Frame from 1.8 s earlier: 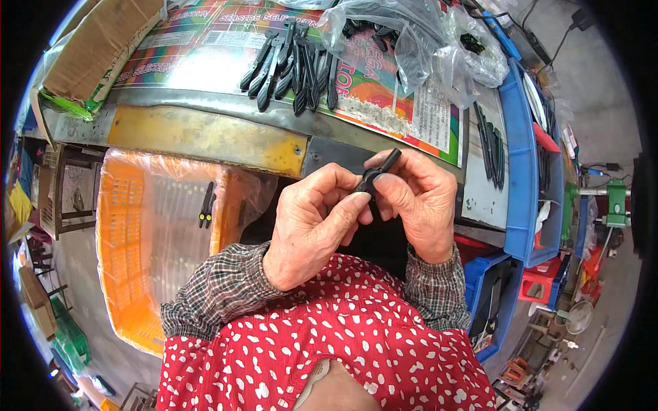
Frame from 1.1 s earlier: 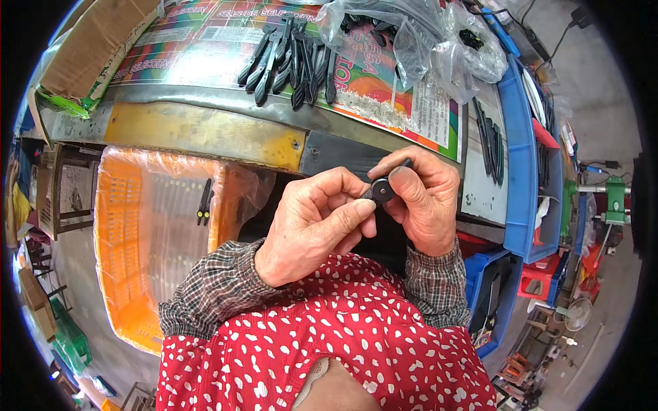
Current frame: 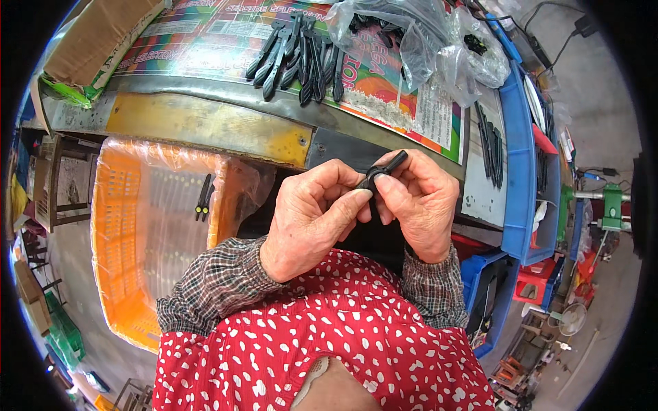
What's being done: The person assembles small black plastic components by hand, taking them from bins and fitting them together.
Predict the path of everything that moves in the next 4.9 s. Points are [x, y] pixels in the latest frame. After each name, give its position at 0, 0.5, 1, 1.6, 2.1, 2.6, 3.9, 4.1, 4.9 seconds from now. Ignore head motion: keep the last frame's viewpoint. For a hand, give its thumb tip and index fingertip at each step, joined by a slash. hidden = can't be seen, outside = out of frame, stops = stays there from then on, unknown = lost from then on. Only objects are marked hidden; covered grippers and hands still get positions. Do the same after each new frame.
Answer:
black plastic compass body: [371, 179] [370, 175] [377, 189] [372, 179] [373, 182] [369, 184] [380, 161] stops
left hand: [365, 193]/[367, 192] [366, 189]/[366, 189] [367, 198]/[369, 202] [365, 192]/[367, 194] [363, 191]/[366, 192] [362, 201]/[369, 162] [365, 174]/[377, 151] stops
right hand: [378, 178]/[378, 167] [376, 174]/[378, 162] [394, 166]/[388, 167] [379, 179]/[381, 167] [392, 167]/[390, 151] [394, 165]/[393, 161] [492, 70]/[492, 67] [478, 48]/[479, 46] [485, 39]/[488, 38]

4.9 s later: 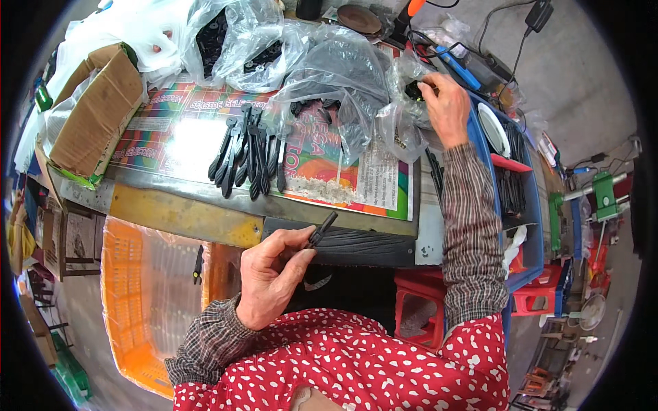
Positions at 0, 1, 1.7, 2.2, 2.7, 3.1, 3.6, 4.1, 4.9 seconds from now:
black plastic compass body: [314, 238] [300, 238] [320, 253] [327, 254] [337, 254] [341, 257] stops
small black cap with yellow-green dot: hidden [317, 245] [343, 260] [348, 261] [355, 258] [355, 259] [355, 258] [355, 257] [350, 254]
left hand: [306, 254]/[312, 232] [289, 252]/[297, 234] [308, 265]/[315, 250] [316, 268]/[324, 252] [329, 270]/[334, 250] [330, 275]/[337, 254] [332, 277]/[336, 253] [329, 274]/[338, 251] [327, 274]/[335, 249]
right hand: [422, 84]/[426, 81] [321, 252]/[325, 246] [332, 273]/[343, 250] [340, 276]/[349, 247] [343, 270]/[359, 245] [345, 269]/[361, 249] [347, 266]/[361, 248] [347, 265]/[362, 248] [342, 262]/[353, 253]

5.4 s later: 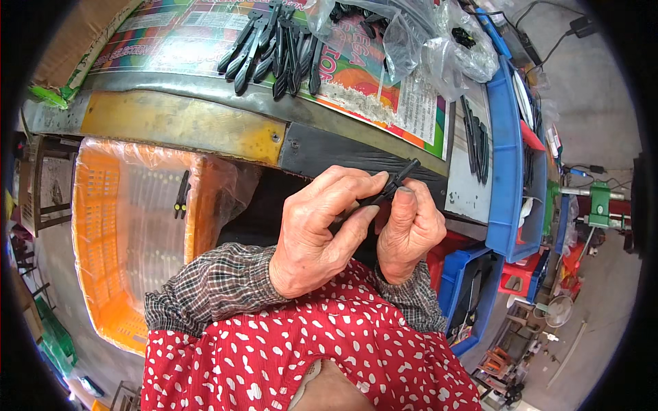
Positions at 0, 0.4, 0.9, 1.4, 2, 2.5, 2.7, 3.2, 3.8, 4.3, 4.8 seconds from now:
small black cap with yellow-green dot: [399, 192] [403, 198] [399, 195] [393, 191] [392, 190] [392, 190] [392, 190] [389, 191] stops
left hand: [366, 213]/[382, 179] [370, 224]/[389, 190] [365, 217]/[383, 186] [360, 212]/[376, 182] [357, 209]/[373, 175] [360, 216]/[377, 185] [360, 215]/[375, 181] [358, 214]/[374, 183] [361, 210]/[373, 179] [358, 214]/[371, 183] [356, 214]/[367, 182]
right hand: [390, 185]/[394, 186] [403, 208]/[424, 179] [385, 205]/[406, 188] [376, 198]/[400, 185] [387, 181]/[391, 185] [392, 190]/[413, 182] [384, 198]/[405, 183] [397, 181]/[397, 176] [381, 204]/[421, 144] [405, 188]/[438, 137] [369, 200]/[412, 160]

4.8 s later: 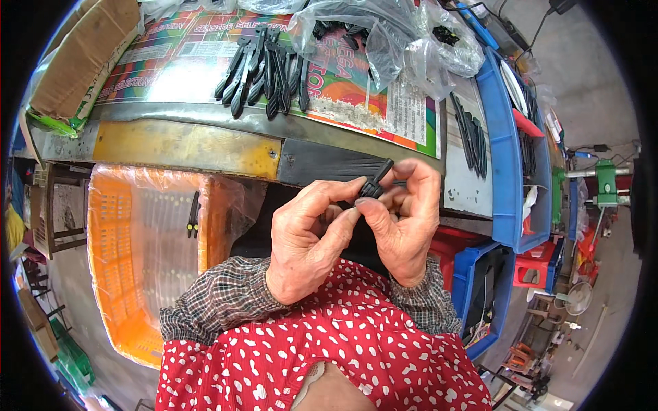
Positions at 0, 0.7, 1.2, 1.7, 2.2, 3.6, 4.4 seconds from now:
black plastic compass body: [368, 189] [363, 188] [366, 185] [362, 188] [368, 192] [354, 195] [350, 216]
small black cap with yellow-green dot: [376, 192] [370, 188] [370, 189] [370, 191] hidden [365, 192] [357, 212]
left hand: [352, 217]/[359, 186] [349, 215]/[357, 186] [351, 211]/[359, 179] [347, 217]/[356, 186] [351, 219]/[362, 189] [339, 216]/[349, 191] [336, 229]/[348, 209]
right hand: [361, 202]/[400, 161] [356, 194]/[379, 185] [359, 186]/[376, 186] [351, 198]/[373, 187] [364, 197]/[378, 200] [357, 194]/[370, 193] [364, 183]/[364, 184]

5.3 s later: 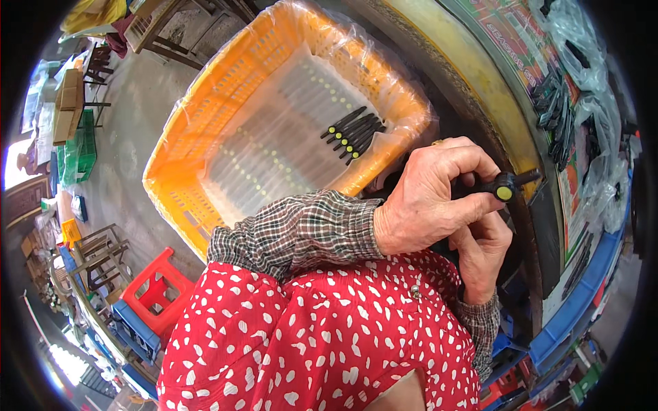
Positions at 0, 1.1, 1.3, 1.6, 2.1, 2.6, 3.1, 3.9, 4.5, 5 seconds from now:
black plastic compass body: [483, 189] [387, 161] [335, 112] [335, 111] [341, 112] [345, 115] [345, 115] hidden hidden hidden
small black cap with yellow-green dot: [504, 192] hidden hidden hidden hidden hidden [332, 126] hidden hidden hidden
thick black plastic compass leg: hidden hidden hidden hidden hidden hidden hidden hidden [533, 62] [552, 52]
left hand: [487, 199]/[489, 183] [351, 167]/[361, 148] [322, 130]/[320, 119] [326, 124]/[320, 118] [331, 125]/[325, 120] [328, 128]/[329, 117] [326, 108]/[334, 93] [537, 79]/[535, 63] [525, 57]/[522, 50] [544, 52]/[542, 46]
right hand: [449, 220]/[457, 203] [428, 206]/[430, 190] [433, 204]/[434, 189] [438, 207]/[439, 195] [438, 209]/[440, 198] [443, 215]/[447, 202] [488, 240]/[498, 221] [525, 273]/[539, 261] [564, 278]/[571, 275] [582, 254]/[585, 258]

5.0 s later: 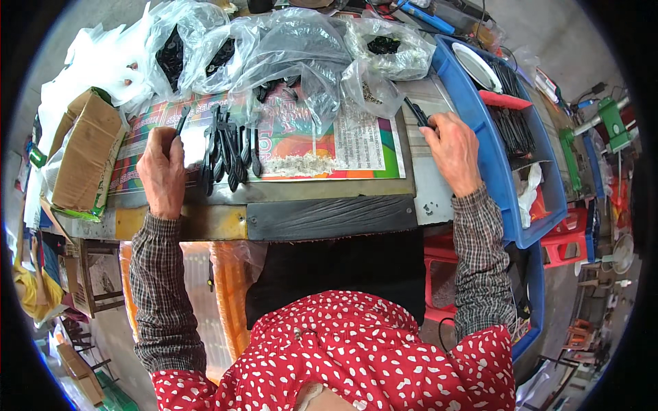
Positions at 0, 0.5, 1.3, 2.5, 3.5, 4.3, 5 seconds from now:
thick black plastic compass leg: [180, 125] [195, 134] [245, 110] hidden [253, 212] [248, 224] [256, 223]
slim black plastic compass leg: hidden [414, 109] [404, 130] [349, 155] [324, 223] [305, 243] [300, 248]
small black plastic disc: hidden hidden hidden hidden [279, 213] [276, 229] [283, 229]
left hand: [175, 139]/[173, 137] [197, 148]/[196, 141] [248, 117]/[240, 116] [211, 67]/[209, 68] [278, 222]/[275, 194] [270, 232]/[268, 220] [280, 230]/[277, 218]
right hand: [426, 129]/[435, 125] [419, 116]/[427, 114] [397, 144]/[399, 136] [340, 172]/[346, 161] [316, 238]/[317, 207] [301, 257]/[301, 229] [297, 263]/[297, 238]

